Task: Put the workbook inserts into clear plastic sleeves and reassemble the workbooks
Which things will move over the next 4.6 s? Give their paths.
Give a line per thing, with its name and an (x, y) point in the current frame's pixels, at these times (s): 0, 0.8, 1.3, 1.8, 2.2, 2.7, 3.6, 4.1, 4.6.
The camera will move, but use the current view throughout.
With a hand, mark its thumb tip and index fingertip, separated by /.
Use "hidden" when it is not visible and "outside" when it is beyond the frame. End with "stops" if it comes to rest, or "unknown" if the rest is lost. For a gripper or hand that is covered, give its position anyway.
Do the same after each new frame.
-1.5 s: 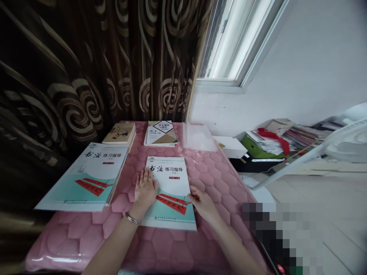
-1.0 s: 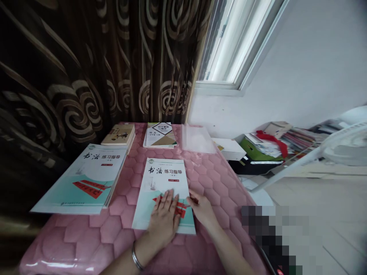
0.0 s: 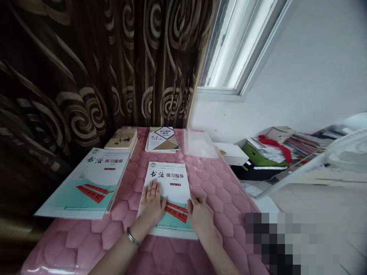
teal and white calligraphy workbook: (167, 197) (167, 195) (166, 167) (172, 190) stops
clear plastic book sleeve: hidden hidden hidden hidden hidden hidden (173, 165) (169, 149) (167, 151)
right hand: (191, 201)/(188, 196) (179, 194)/(176, 193) (192, 191)/(176, 182) (193, 209)/(180, 203) (190, 214)/(181, 204) (193, 216)/(186, 208) (195, 173)/(192, 178) (190, 140)/(190, 141) (184, 142)/(183, 139)

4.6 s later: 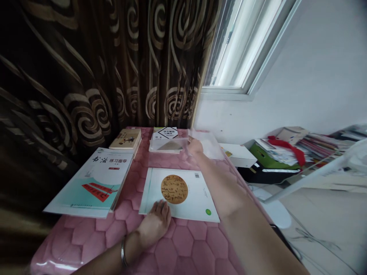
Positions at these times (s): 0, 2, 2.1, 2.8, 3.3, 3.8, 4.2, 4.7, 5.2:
teal and white calligraphy workbook: (177, 192) (181, 223) (181, 223) (179, 225) (181, 222) (180, 215) stops
clear plastic book sleeve: (171, 151) (177, 173) (177, 173) (176, 172) (174, 172) (174, 168) stops
left hand: (163, 217)/(169, 209) (158, 256)/(166, 254) (156, 254)/(164, 257) (151, 194)/(153, 194) (144, 175)/(145, 175) (146, 179)/(149, 178) (146, 175)/(145, 172) (149, 171)/(150, 171) (147, 176)/(148, 175)
right hand: (188, 142)/(187, 140) (211, 264)/(201, 257) (210, 261)/(201, 256) (179, 210)/(173, 196) (164, 204)/(163, 188) (157, 192)/(159, 184) (152, 190)/(155, 178) unknown

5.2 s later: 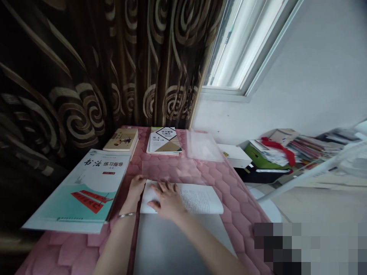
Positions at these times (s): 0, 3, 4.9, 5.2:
teal and white calligraphy workbook: (181, 224) (180, 216) stops
clear plastic book sleeve: (174, 173) (176, 161) stops
right hand: (147, 202)/(152, 185) (207, 173)/(205, 177) unknown

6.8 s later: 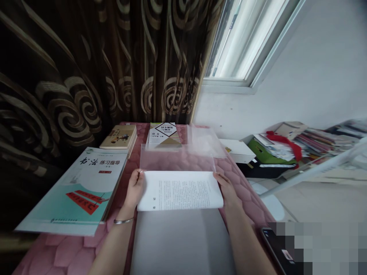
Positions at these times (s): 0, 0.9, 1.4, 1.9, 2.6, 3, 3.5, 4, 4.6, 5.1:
left hand: (144, 172)/(144, 175) (145, 172)/(142, 178) (149, 175)/(147, 176) (149, 178)/(147, 173) (152, 182)/(148, 172) (148, 177)/(147, 174) (146, 175)/(145, 176) (147, 173)/(144, 178) (146, 174)/(142, 179) (146, 176)/(143, 178)

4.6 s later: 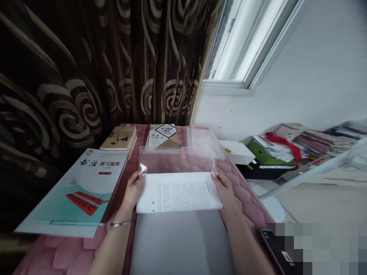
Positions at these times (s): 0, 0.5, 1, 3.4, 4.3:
clear plastic book sleeve: (177, 161) (176, 161) (177, 161) (180, 168) (178, 168)
left hand: (145, 176)/(142, 180) (145, 177)/(143, 179) (145, 174)/(143, 179) (146, 178)/(141, 181) (151, 181)/(147, 173)
right hand: (211, 174)/(213, 180) (211, 174)/(211, 179) (208, 175)/(208, 176) (210, 184)/(211, 175) (209, 182)/(210, 178)

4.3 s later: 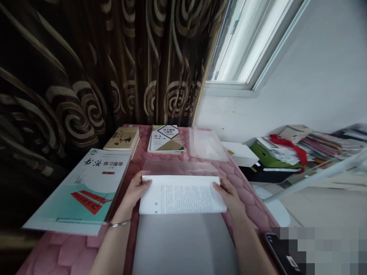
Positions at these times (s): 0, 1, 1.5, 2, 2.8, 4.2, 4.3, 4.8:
teal and white calligraphy workbook: (183, 221) (182, 218) (181, 216) (181, 214) (181, 211) (179, 205) stops
clear plastic book sleeve: (181, 169) (180, 165) (179, 163) (179, 160) (179, 158) stops

